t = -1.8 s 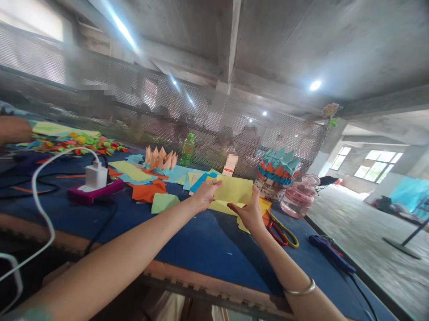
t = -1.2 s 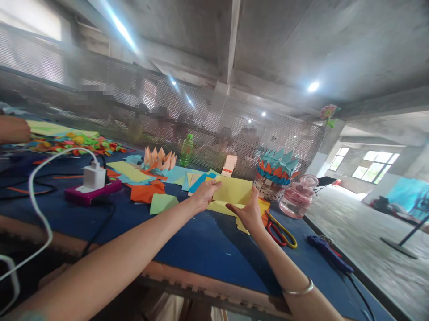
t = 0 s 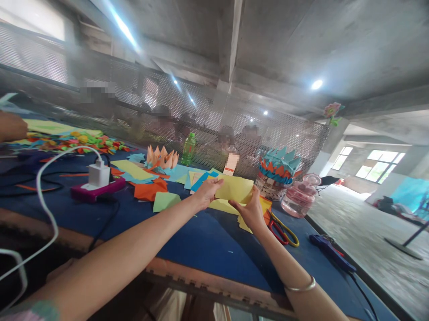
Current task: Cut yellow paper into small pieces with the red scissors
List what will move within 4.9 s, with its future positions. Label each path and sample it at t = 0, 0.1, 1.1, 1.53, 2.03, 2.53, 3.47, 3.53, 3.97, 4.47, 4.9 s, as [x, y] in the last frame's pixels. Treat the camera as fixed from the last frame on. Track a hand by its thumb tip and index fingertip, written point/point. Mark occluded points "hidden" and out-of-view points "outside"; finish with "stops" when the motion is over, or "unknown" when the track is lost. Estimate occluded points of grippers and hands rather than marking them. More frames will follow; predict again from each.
red scissors: [278, 229] [278, 229] [278, 229] [278, 229] [278, 229] [278, 229] [278, 229] [277, 229] [274, 226] [272, 203] [246, 206]
small yellow paper sheet: [235, 189] [234, 189] [233, 185] [233, 185] [233, 185] [235, 187] [230, 186] [229, 185] [227, 183] [226, 181] [221, 172]
right hand: [232, 198]/[248, 184] [240, 192]/[247, 186] [241, 189]/[237, 195] [238, 192]/[237, 197] [238, 191]/[237, 197] [235, 195]/[235, 198] [235, 194]/[235, 199] [242, 193]/[240, 197] [282, 233]/[278, 229] [267, 206]/[271, 200] [239, 200]/[239, 200]

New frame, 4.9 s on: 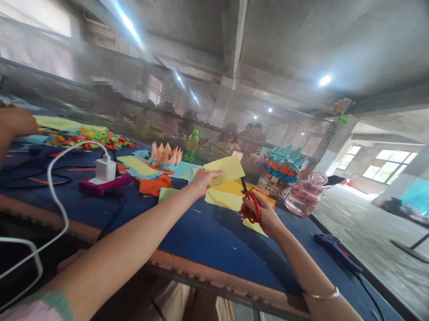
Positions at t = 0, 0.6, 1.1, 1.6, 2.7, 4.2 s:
small yellow paper sheet: [225, 169] [227, 170] [233, 175] [233, 175] [233, 175] [236, 182]
left hand: [225, 173]/[223, 170] [229, 172]/[224, 169] [234, 177]/[232, 174] [235, 177]/[232, 175] [236, 178]/[232, 176] [241, 184]/[237, 181]
right hand: [243, 198]/[243, 197] [240, 196]/[240, 206] stops

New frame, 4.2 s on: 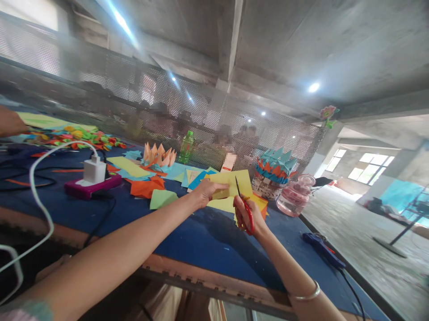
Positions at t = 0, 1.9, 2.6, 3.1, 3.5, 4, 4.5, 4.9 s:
red scissors: [245, 207] [247, 211] [263, 226] stops
small yellow paper sheet: [229, 184] [227, 189] [225, 192] [239, 198] [243, 201] stops
left hand: [234, 186]/[230, 182] [237, 193]/[234, 189] [232, 194]/[228, 189] [229, 218]/[228, 210] [222, 222]/[219, 219] [225, 225]/[222, 220] [222, 224]/[221, 216] [222, 224]/[220, 220]
right hand: [234, 196]/[235, 207] [238, 194]/[239, 210] [250, 201]/[252, 211] [243, 203]/[248, 208] [248, 203]/[253, 204] stops

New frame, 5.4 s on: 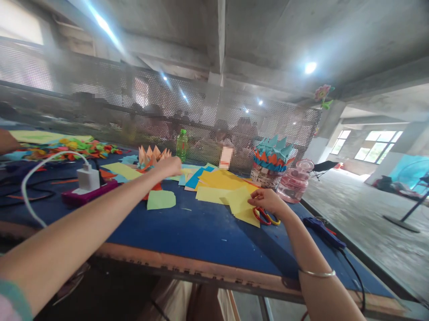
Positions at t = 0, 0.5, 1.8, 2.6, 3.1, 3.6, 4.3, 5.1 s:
small yellow paper sheet: [241, 200] [245, 208] [245, 209] [249, 185] [249, 183] [245, 197] [225, 194] [227, 188]
long yellow paper strip: [214, 195] [214, 195] [209, 193] [212, 192] [212, 190] [227, 178] [229, 181] [240, 178]
left hand: [191, 176]/[187, 177] [198, 188]/[199, 185] [200, 182]/[201, 184] [203, 182]/[203, 185] [205, 179]/[203, 183] [205, 174]/[203, 178] [213, 176]/[211, 180] [227, 180]/[223, 178]
right hand: [248, 202]/[251, 201] [254, 212]/[257, 211] [254, 208]/[250, 202] [255, 189]/[254, 186] [253, 186]/[254, 186] [249, 184]/[252, 189] [229, 197]/[234, 204] [230, 191]/[234, 200]

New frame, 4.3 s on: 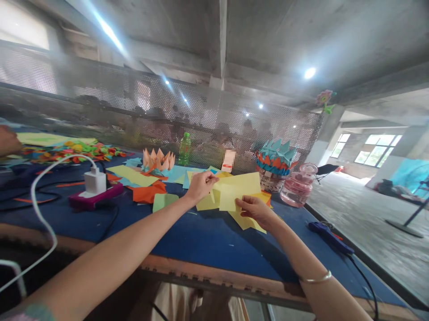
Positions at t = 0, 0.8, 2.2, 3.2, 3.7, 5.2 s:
small yellow paper sheet: [231, 198] [233, 191] [230, 192] [226, 186] stops
long yellow paper strip: [239, 185] [250, 183] [240, 192] [242, 188] [245, 189] [248, 187]
left hand: [218, 179]/[216, 183] [233, 184]/[228, 181] [223, 189]/[222, 186] [218, 178]/[219, 177] [219, 179]/[222, 177] [224, 181]/[224, 177]
right hand: [235, 200]/[240, 207] [236, 195]/[240, 204] [241, 194]/[242, 198] [239, 192]/[239, 193] [228, 203]/[233, 207] [231, 198]/[232, 206]

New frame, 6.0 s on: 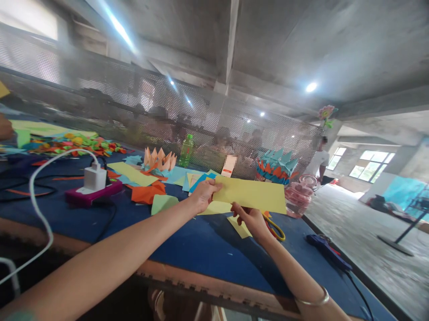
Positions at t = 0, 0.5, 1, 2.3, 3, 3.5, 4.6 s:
red scissors: [271, 228] [271, 228] hidden hidden [246, 206] stops
small yellow paper sheet: [228, 189] [228, 189] [223, 194] [220, 185] [218, 180] [221, 182] [221, 184]
long yellow paper strip: [249, 193] [250, 196] [248, 195] [237, 180] [232, 173] [237, 175] [238, 177]
left hand: [225, 186]/[226, 182] [224, 186]/[226, 184] [232, 194]/[230, 193] [224, 185]/[222, 187] [221, 180]/[220, 181] [225, 182]/[225, 183] [225, 183]/[226, 185]

